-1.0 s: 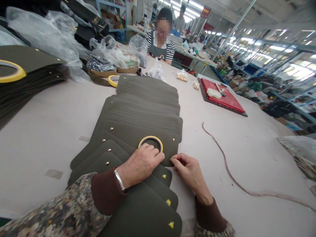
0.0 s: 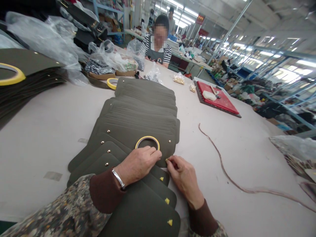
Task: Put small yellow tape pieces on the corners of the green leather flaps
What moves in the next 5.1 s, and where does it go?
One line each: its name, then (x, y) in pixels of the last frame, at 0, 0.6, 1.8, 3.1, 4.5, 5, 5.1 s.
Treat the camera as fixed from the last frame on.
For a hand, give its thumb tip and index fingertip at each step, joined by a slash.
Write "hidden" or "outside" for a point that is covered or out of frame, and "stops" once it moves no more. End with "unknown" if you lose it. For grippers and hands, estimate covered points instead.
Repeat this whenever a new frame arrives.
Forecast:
yellow tape roll: (148, 147) (150, 149) (143, 132) (148, 144) (141, 143) stops
small yellow tape piece: hidden hidden hidden hidden (166, 143) (161, 163) (161, 163)
left hand: (158, 158)/(157, 160) (158, 159)/(164, 147) (152, 143)/(152, 143) (156, 154)/(162, 144) (149, 156)/(149, 156) stops
right hand: (169, 162)/(167, 164) (167, 159)/(161, 157) (167, 146)/(169, 147) (163, 154)/(158, 152) (167, 144)/(166, 145) (163, 163)/(162, 167) (163, 162)/(161, 166)

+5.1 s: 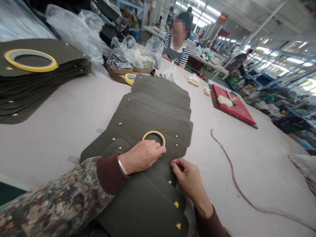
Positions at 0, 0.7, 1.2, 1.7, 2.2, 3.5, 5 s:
yellow tape roll: (154, 141) (155, 143) (162, 148) (163, 146) (166, 145) (154, 128) (156, 137)
small yellow tape piece: hidden hidden hidden hidden (180, 152) (171, 153) (173, 155)
left hand: (161, 155)/(160, 156) (162, 157)/(161, 159) (169, 160)/(177, 147) (170, 155)/(170, 158) (172, 157)/(171, 160) (162, 141)/(163, 141) (162, 150)/(162, 152)
right hand: (173, 164)/(171, 167) (173, 164)/(171, 166) (179, 163)/(177, 156) (179, 159)/(174, 159) (179, 151)/(179, 153) (174, 153)/(173, 156) (175, 154)/(174, 156)

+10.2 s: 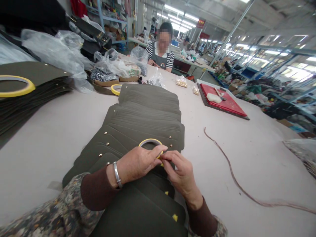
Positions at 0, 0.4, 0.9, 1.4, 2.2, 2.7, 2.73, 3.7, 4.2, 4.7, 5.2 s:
yellow tape roll: (151, 148) (151, 147) (148, 142) (150, 147) (150, 148) (152, 151) (153, 150) (151, 146) (151, 147) (148, 148) (151, 149)
small yellow tape piece: hidden hidden (173, 158) (167, 166) (165, 165) (166, 172) (166, 172) (166, 172) (166, 172) hidden hidden
left hand: (159, 160)/(165, 149) (161, 157)/(159, 161) (158, 154)/(157, 156) (158, 161)/(158, 162) (159, 162)/(160, 163) (161, 163)/(168, 150) (161, 163)/(168, 151) (158, 159)/(159, 160) (156, 160)/(157, 162) (156, 159)/(158, 161) (160, 161)/(167, 148)
right hand: (165, 160)/(161, 160) (168, 159)/(164, 159) (173, 157)/(172, 158) (169, 167)/(167, 169) (168, 167)/(166, 168) (170, 163)/(166, 158) (169, 163)/(164, 160) (172, 152)/(171, 153) (173, 152)/(174, 152) (169, 153)/(168, 157) (167, 160)/(162, 158)

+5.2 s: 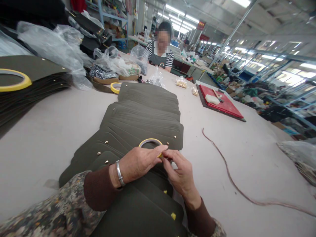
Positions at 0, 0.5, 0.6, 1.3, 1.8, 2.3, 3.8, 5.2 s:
yellow tape roll: (151, 148) (151, 146) (150, 146) (148, 142) (147, 145) (147, 145) (150, 142) (147, 144)
small yellow tape piece: hidden hidden hidden (171, 149) (161, 162) (162, 163) hidden (160, 167)
left hand: (160, 160)/(166, 147) (159, 156)/(159, 159) (160, 156)/(159, 160) (156, 153)/(156, 156) (157, 157)/(156, 159) (156, 158)/(156, 158) (158, 152)/(160, 155) (156, 155)/(155, 157)
right hand: (166, 159)/(161, 157) (166, 159)/(163, 160) (166, 157)/(164, 159) (172, 149)/(171, 150) (165, 162)/(163, 166) (167, 166)/(166, 170) (166, 154)/(162, 154) (167, 149)/(165, 150)

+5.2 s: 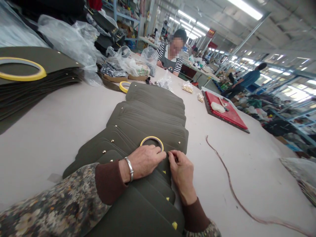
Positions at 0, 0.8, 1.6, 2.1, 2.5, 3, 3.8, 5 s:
yellow tape roll: (152, 146) (158, 149) (155, 138) (154, 141) (158, 147) (164, 149) (165, 143) (155, 143)
left hand: (161, 159)/(159, 161) (165, 160)/(169, 158) (163, 150)/(162, 150) (162, 153)/(163, 154) (165, 161)/(166, 162) (170, 160)/(178, 154) (175, 156)/(172, 159) (162, 155)/(163, 157)
right hand: (171, 153)/(169, 155) (172, 162)/(168, 164) (177, 165)/(175, 168) (177, 163)/(178, 161) (176, 165)/(174, 167) (181, 163)/(179, 156) (179, 153)/(177, 156) (178, 150)/(175, 150)

